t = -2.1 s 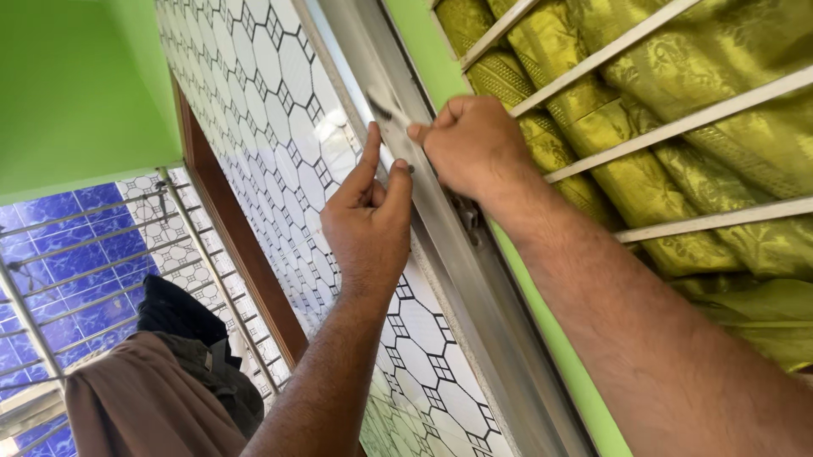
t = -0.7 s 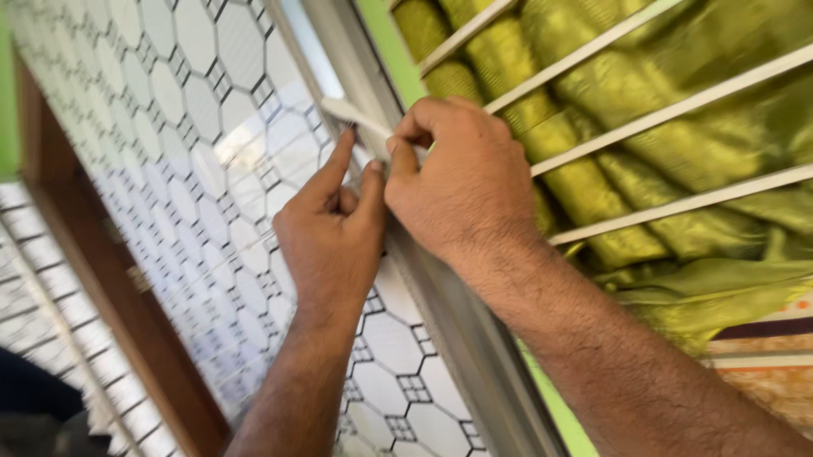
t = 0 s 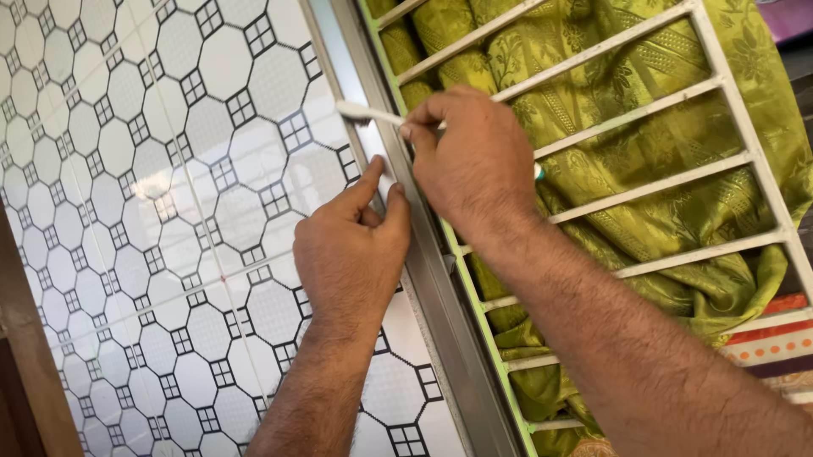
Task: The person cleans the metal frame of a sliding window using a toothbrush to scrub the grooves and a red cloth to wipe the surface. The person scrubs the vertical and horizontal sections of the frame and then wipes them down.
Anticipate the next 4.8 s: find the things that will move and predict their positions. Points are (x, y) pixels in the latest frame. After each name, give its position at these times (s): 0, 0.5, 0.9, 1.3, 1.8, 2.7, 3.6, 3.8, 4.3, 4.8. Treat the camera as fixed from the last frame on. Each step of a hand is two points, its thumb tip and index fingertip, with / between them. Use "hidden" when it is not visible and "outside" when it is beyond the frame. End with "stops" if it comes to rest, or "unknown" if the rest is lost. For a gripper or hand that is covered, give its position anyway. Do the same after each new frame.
white and teal toothbrush: (438, 137) (443, 150) (427, 117) (425, 105) (464, 204) (481, 394) outside outside outside outside
left hand: (399, 197)/(382, 166) (402, 196)/(384, 166) (398, 195)/(365, 157) (401, 210)/(369, 175) (391, 293)/(381, 254) (394, 437)/(350, 384) outside outside outside outside
right hand: (411, 132)/(418, 141) (424, 150)/(431, 153) (405, 117)/(412, 120) (393, 111)/(399, 109) (454, 208)/(454, 207) (467, 401)/(471, 402) outside outside outside outside

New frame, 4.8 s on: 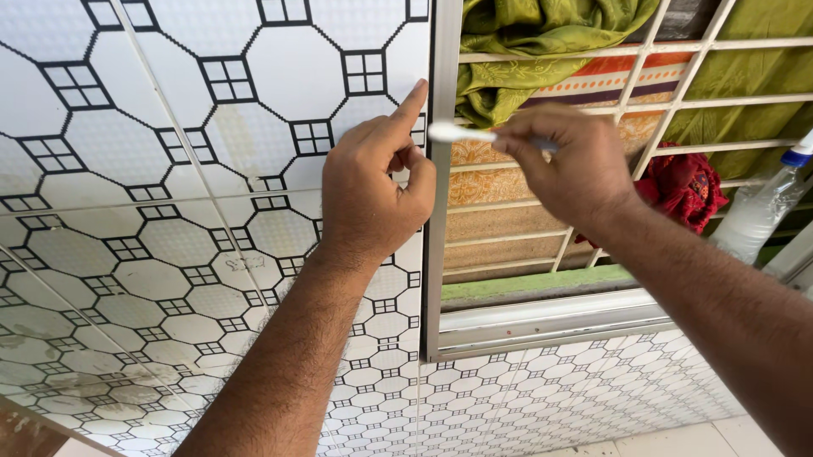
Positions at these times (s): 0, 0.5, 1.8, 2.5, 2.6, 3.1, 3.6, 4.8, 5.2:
white and teal toothbrush: (518, 141) (514, 177) (436, 363) (426, 360) (423, 361) (423, 361) (425, 391) (483, 441) outside
left hand: (410, 156)/(426, 83) (427, 178)/(438, 131) (368, 343)/(382, 275) (351, 356)/(370, 293) (352, 358)/(373, 295) (344, 368)/(370, 306) (334, 389)/(372, 332) (366, 427)/(405, 370) (414, 438)/(448, 385)
right hand: (499, 142)/(502, 143) (498, 177)/(500, 178) (424, 357)/(431, 356) (409, 352)/(412, 350) (407, 353)/(409, 350) (408, 358)/(410, 356) (403, 387)/(405, 385) (473, 432)/(476, 429) (510, 455)/(509, 452)

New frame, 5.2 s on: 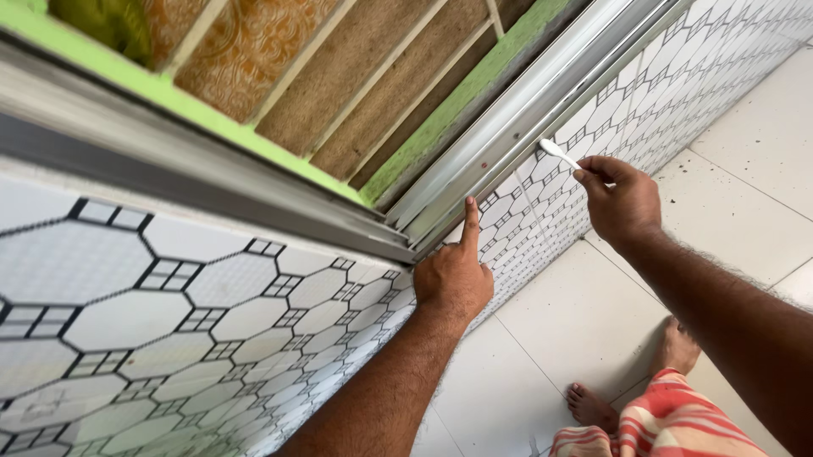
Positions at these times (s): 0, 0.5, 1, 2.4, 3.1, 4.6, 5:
white and teal toothbrush: (587, 175) (615, 145) (539, 143) (437, 165) (484, 103) (454, 94) outside
left hand: (480, 270)/(464, 201) (546, 194)/(530, 141) (485, 173)/(462, 158) (464, 192)/(381, 202) (461, 191)/(382, 190) (477, 187)/(398, 185) (500, 132)/(446, 124)
right hand: (577, 179)/(576, 175) (606, 142)/(601, 138) (536, 144)/(529, 142) (435, 172)/(431, 169) (477, 110)/(491, 120) (450, 116)/(443, 131) (523, 16)/(514, 35)

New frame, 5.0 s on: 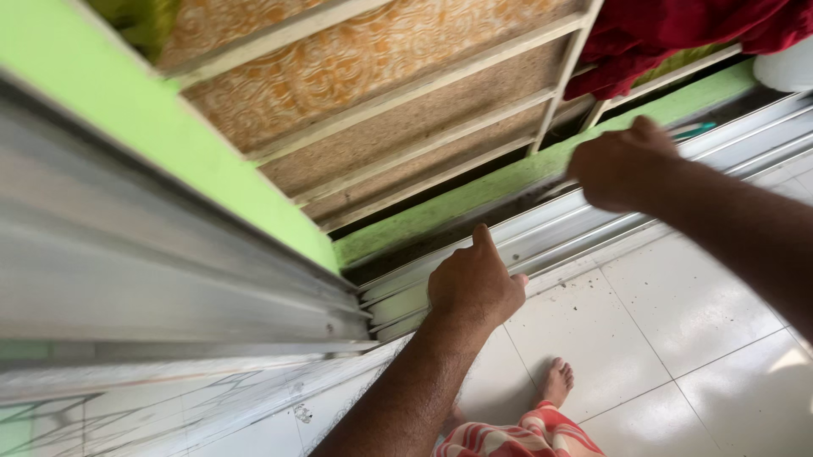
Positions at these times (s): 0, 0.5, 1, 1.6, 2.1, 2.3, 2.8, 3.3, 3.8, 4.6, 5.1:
white and teal toothbrush: (622, 163) (737, 148) (669, 176) (782, 159) outside (791, 148) outside (812, 265) (668, 187) (583, 167) (608, 140)
left hand: (524, 283)/(474, 232) (629, 240)/(570, 204) (663, 217)/(595, 186) (754, 183)/(684, 156) (761, 173)/(691, 147) (775, 165)/(703, 140) outside outside (653, 157)/(633, 183) (580, 168)/(557, 169) (588, 172)/(554, 162)
right hand: (600, 182)/(579, 185) (736, 151)/(721, 159) (684, 173)/(683, 170) (801, 145)/(790, 148) outside outside/(811, 123) outside outside (715, 189)/(715, 171) (635, 156)/(623, 141) (763, 93)/(773, 83)

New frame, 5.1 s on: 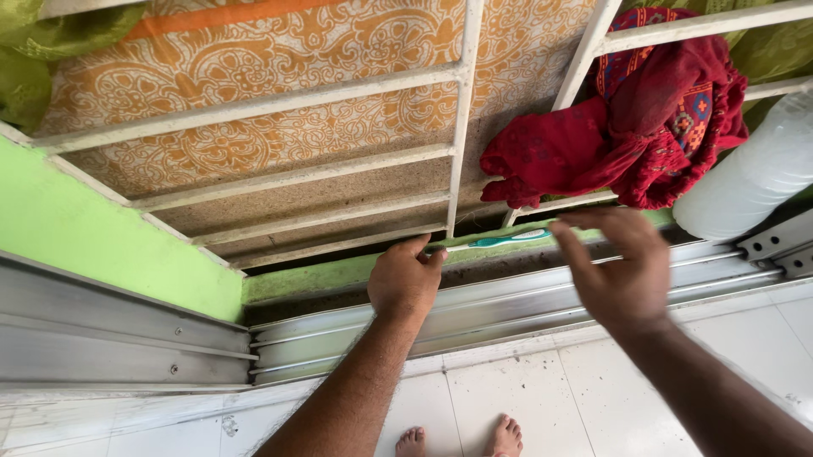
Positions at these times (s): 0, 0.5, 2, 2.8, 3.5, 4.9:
red cloth: (629, 124) (621, 101) outside outside outside outside
left hand: (448, 256)/(430, 241) (468, 239)/(440, 229) (747, 347)/(702, 334) outside outside/(773, 353) outside/(743, 418)
right hand: (557, 228)/(568, 222) (603, 128)/(735, 38) outside outside outside outside

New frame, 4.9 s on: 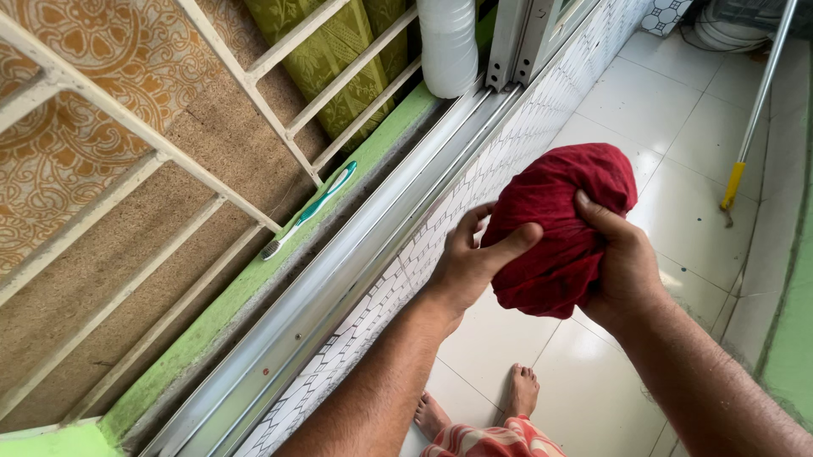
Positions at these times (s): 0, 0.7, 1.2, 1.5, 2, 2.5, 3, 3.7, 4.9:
red cloth: (559, 228) (493, 256) (490, 190) (486, 161) (478, 220) (457, 227) (447, 255) (489, 176) (507, 156)
left hand: (534, 235)/(505, 211) (472, 220)/(471, 228) (463, 184)/(448, 168) (452, 170)/(441, 163) (443, 183)/(438, 183) (425, 203)/(424, 207) (425, 223)/(422, 228) (424, 229)/(419, 221) (424, 229)/(422, 219)
right hand: (584, 189)/(552, 194) (505, 222)/(486, 230) (491, 149)/(508, 150) (484, 114)/(502, 115) (462, 171)/(465, 174) (451, 185)/(473, 178) (423, 213)/(460, 209) (470, 145)/(503, 135) (491, 120)/(529, 111)

